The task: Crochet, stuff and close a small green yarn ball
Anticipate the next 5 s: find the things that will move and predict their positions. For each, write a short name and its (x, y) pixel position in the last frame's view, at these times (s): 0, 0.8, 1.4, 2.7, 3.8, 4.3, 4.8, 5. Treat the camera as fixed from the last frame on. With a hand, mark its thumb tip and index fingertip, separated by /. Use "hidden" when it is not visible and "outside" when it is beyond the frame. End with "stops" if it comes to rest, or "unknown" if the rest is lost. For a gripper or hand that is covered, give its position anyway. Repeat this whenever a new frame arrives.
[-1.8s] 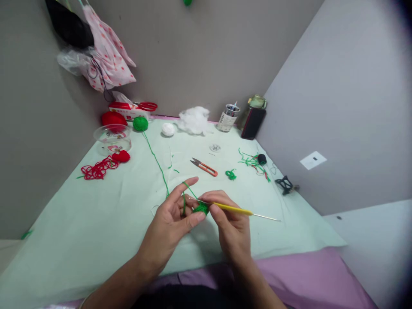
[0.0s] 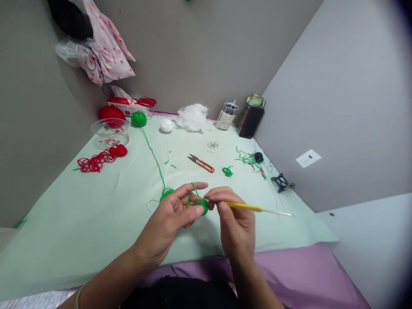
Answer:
yellow-handled crochet hook: (245, 207) (242, 197) (243, 194) (246, 244) (240, 194) (242, 195) (247, 228) (219, 259)
left hand: (206, 202)/(206, 183) (204, 199)/(208, 185) (202, 203)/(203, 188) (203, 209)/(204, 189) (203, 208)/(210, 190) (205, 205)/(206, 187) (201, 205)/(204, 190) (205, 208)/(201, 184)
right hand: (223, 201)/(213, 202) (222, 194)/(215, 194) (224, 193)/(213, 200) (213, 217)/(202, 215) (228, 195)/(220, 202) (228, 193)/(219, 198) (218, 213)/(206, 212) (208, 216)/(198, 212)

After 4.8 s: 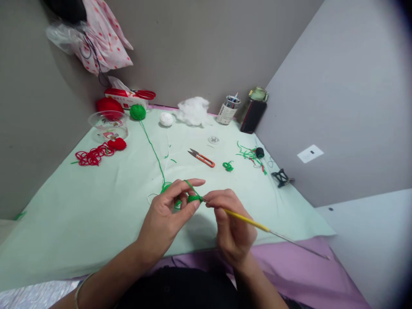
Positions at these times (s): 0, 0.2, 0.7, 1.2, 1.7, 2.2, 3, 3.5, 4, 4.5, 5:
yellow-handled crochet hook: (248, 221) (220, 251) (247, 211) (240, 198) (245, 193) (216, 247) (246, 200) (245, 193) (245, 223) (243, 202) (246, 197)
small green crochet piece: (195, 200) (201, 201) (203, 199) (202, 200) (198, 201) (195, 199) (198, 205) (205, 202) (197, 202) (204, 204) (203, 204)
right hand: (219, 206)/(207, 205) (208, 210)/(198, 206) (213, 200)/(204, 196) (218, 192)/(209, 193) (222, 192)/(213, 197) (203, 209)/(191, 206) (223, 197)/(214, 199) (225, 191)/(216, 193) (212, 207)/(201, 205) (220, 195)/(208, 196) (225, 194)/(215, 196)

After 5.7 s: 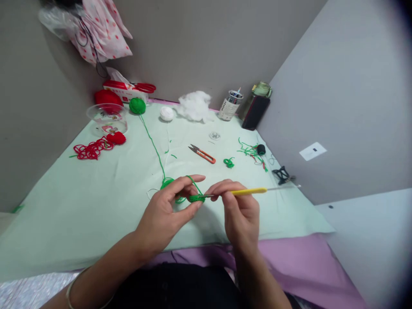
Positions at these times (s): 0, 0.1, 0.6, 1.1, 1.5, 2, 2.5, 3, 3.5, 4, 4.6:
yellow-handled crochet hook: (248, 191) (249, 205) (257, 209) (246, 187) (247, 197) (253, 195) (256, 197) (253, 196) (226, 230) (256, 195) (248, 188)
left hand: (200, 200)/(205, 178) (198, 200)/(204, 179) (202, 192)/(207, 177) (204, 197)/(211, 178) (210, 198)/(210, 178) (205, 199)/(206, 178) (203, 193)/(208, 177) (202, 197)/(204, 179) (205, 194)/(206, 175) (198, 195)/(210, 182) (206, 199)/(206, 177)
right hand: (223, 191)/(213, 196) (217, 198)/(206, 200) (224, 199)/(213, 196) (228, 187)/(219, 192) (222, 191)/(214, 191) (228, 192)/(215, 195) (229, 193)/(218, 194) (230, 191)/(220, 195) (208, 201)/(200, 195) (234, 191)/(225, 192) (230, 186)/(221, 188)

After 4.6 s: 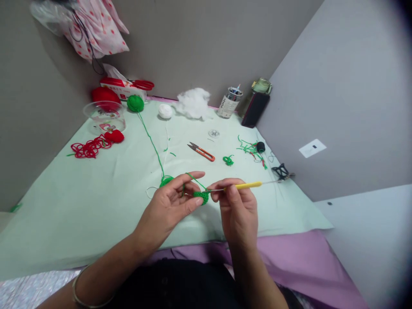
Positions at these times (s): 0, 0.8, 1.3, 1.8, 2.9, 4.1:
yellow-handled crochet hook: (247, 185) (239, 230) (246, 193) (243, 199) (252, 197) (254, 194)
left hand: (205, 197)/(204, 174) (203, 190)/(205, 174) (205, 198)/(207, 174) (211, 203)/(211, 179) (200, 202)/(204, 181) (202, 191)/(208, 179)
right hand: (229, 183)/(220, 185) (207, 202)/(204, 196) (222, 190)/(213, 192) (218, 192)/(207, 192) (227, 193)/(215, 196) (227, 189)/(218, 188)

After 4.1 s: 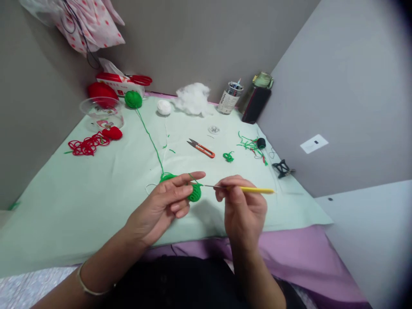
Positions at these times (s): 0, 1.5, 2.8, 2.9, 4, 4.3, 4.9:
yellow-handled crochet hook: (255, 190) (225, 247) (244, 186) (245, 183) (222, 249) (253, 196) (245, 205)
small green crochet piece: (194, 192) (204, 196) (202, 197) (201, 198) (200, 195) (194, 199) (200, 197)
left hand: (201, 188)/(207, 176) (204, 193)/(205, 174) (203, 196)/(204, 177) (203, 196)/(203, 177) (203, 194)/(201, 171) (199, 192)/(201, 175) (202, 188)/(206, 177)
right hand: (227, 185)/(218, 185) (205, 205)/(196, 201) (225, 184)/(217, 187) (227, 182)/(218, 186) (203, 210)/(194, 205) (229, 191)/(219, 192) (217, 193)/(208, 189)

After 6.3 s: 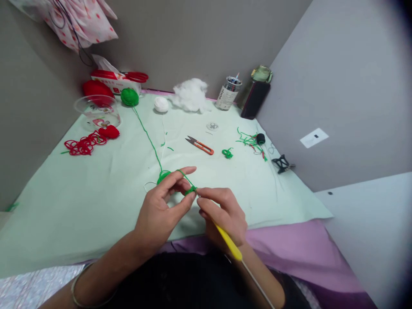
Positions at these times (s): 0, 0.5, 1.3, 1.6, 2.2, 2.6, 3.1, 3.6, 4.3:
yellow-handled crochet hook: (230, 244) (235, 234) (240, 188) (243, 181) (241, 183) (241, 179) (241, 230) (252, 210) (252, 192)
small green crochet piece: (191, 191) (192, 192) (198, 196) (193, 201) (203, 198) (201, 196) (191, 195) (193, 195) (192, 192)
left hand: (194, 191)/(195, 169) (196, 190)/(195, 171) (201, 191)/(201, 169) (199, 196)/(205, 174) (203, 192)/(205, 175) (203, 196)/(203, 172) (196, 193)/(199, 174) (197, 189)/(201, 173) (198, 184)/(202, 173)
right hand: (204, 206)/(193, 203) (204, 204)/(195, 201) (214, 185)/(206, 185) (225, 181)/(215, 185) (223, 182)/(214, 183) (225, 180)/(216, 185) (206, 208)/(196, 204) (220, 198)/(209, 194) (224, 187)/(216, 185)

